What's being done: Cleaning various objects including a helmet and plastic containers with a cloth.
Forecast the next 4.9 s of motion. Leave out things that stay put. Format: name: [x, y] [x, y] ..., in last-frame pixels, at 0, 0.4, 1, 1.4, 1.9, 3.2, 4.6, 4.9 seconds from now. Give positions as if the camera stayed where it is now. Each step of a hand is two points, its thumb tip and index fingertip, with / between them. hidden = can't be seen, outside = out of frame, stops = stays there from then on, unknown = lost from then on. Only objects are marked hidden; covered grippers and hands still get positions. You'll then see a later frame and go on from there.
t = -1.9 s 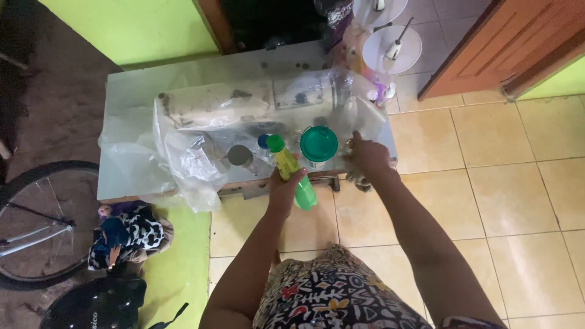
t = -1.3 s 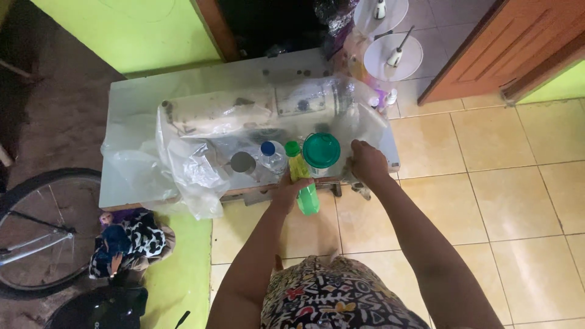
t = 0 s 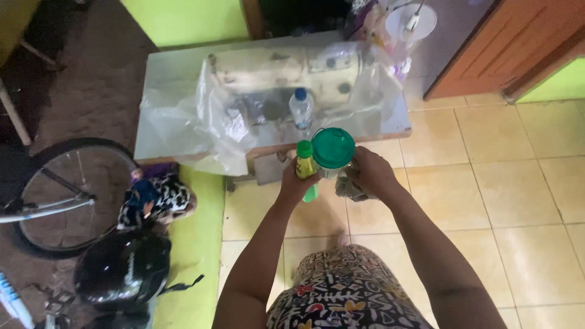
green bottle with yellow label: [306, 169] [277, 273] outside outside outside outside outside outside
clear container with green lid: [332, 153] [313, 224] outside outside outside outside outside outside
grey cloth: [350, 186] [338, 258] outside outside outside outside outside outside
left hand: [320, 176]/[312, 161] [302, 236]/[293, 216] outside/[302, 319] outside outside outside outside outside
right hand: [348, 173]/[348, 156] [333, 238]/[335, 221] outside/[356, 320] outside outside outside outside outside

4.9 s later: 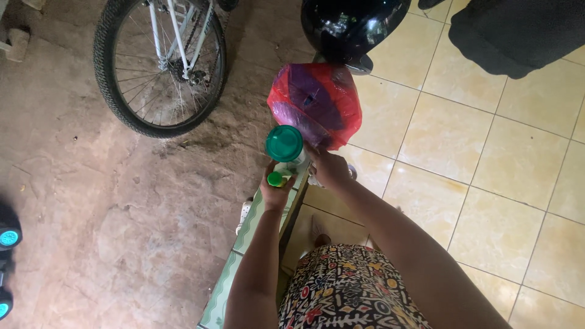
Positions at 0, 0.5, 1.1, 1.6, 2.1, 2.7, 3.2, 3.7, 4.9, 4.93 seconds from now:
green bottle with yellow label: [278, 180] [275, 181] [278, 178] [281, 183] [279, 188] [285, 201] stops
clear container with green lid: [286, 146] [287, 151] [293, 151] [288, 166] stops
grey cloth: [316, 178] [317, 180] [303, 184] [303, 186] [314, 189] [410, 198] [534, 193] [576, 97] outside outside
left hand: [294, 176]/[276, 159] [293, 177]/[272, 157] [292, 178]/[276, 156] [294, 181]/[278, 159] [286, 196]/[257, 172] [391, 172]/[397, 172] [521, 157]/[532, 160] outside outside outside
right hand: [313, 168]/[305, 141] [315, 170]/[309, 143] [302, 175]/[309, 168] [299, 181]/[308, 163] [309, 184]/[317, 165] [427, 185]/[438, 174] outside outside/[574, 109] outside outside

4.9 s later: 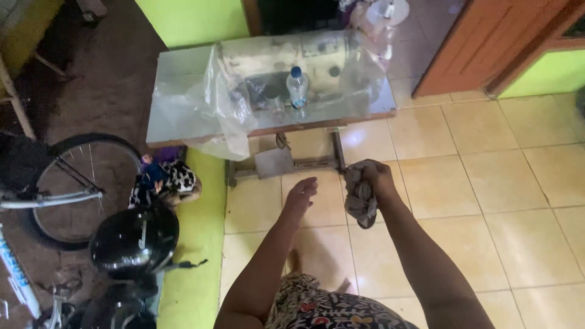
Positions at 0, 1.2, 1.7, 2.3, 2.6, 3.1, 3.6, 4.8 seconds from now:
grey cloth: [361, 195] [310, 124] [342, 164] [378, 250] [384, 314] outside outside outside
clear bottle with grey cap: [273, 99] [270, 100] [288, 125] [316, 211] [318, 261] outside outside outside
clear water bottle with blue cap: [297, 90] [294, 91] [327, 132] [362, 224] [367, 293] outside outside outside
left hand: [316, 185]/[317, 178] [285, 119]/[273, 101] [291, 134]/[276, 123] [312, 209]/[296, 195] [314, 251]/[296, 233] outside/[279, 324] outside outside
right hand: [364, 173]/[354, 168] [300, 103]/[310, 94] [332, 141]/[341, 130] [363, 222]/[369, 206] [367, 279]/[375, 261] outside outside outside

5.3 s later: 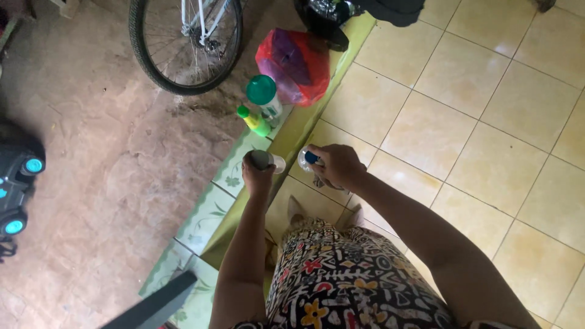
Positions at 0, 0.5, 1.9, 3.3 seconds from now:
grey cloth: [324, 181] [293, 175] [303, 157] [508, 69]
clear bottle with grey cap: [266, 162] [253, 164] [255, 156] hidden
clear water bottle with blue cap: [308, 158] [274, 154] [260, 140] hidden
left hand: [274, 168]/[252, 152] [262, 170]/[245, 154] [268, 156]/[239, 131] [513, 48]/[519, 47]
right hand: [311, 168]/[309, 147] [277, 164]/[275, 146] [292, 140]/[299, 114] [541, 62]/[521, 66]

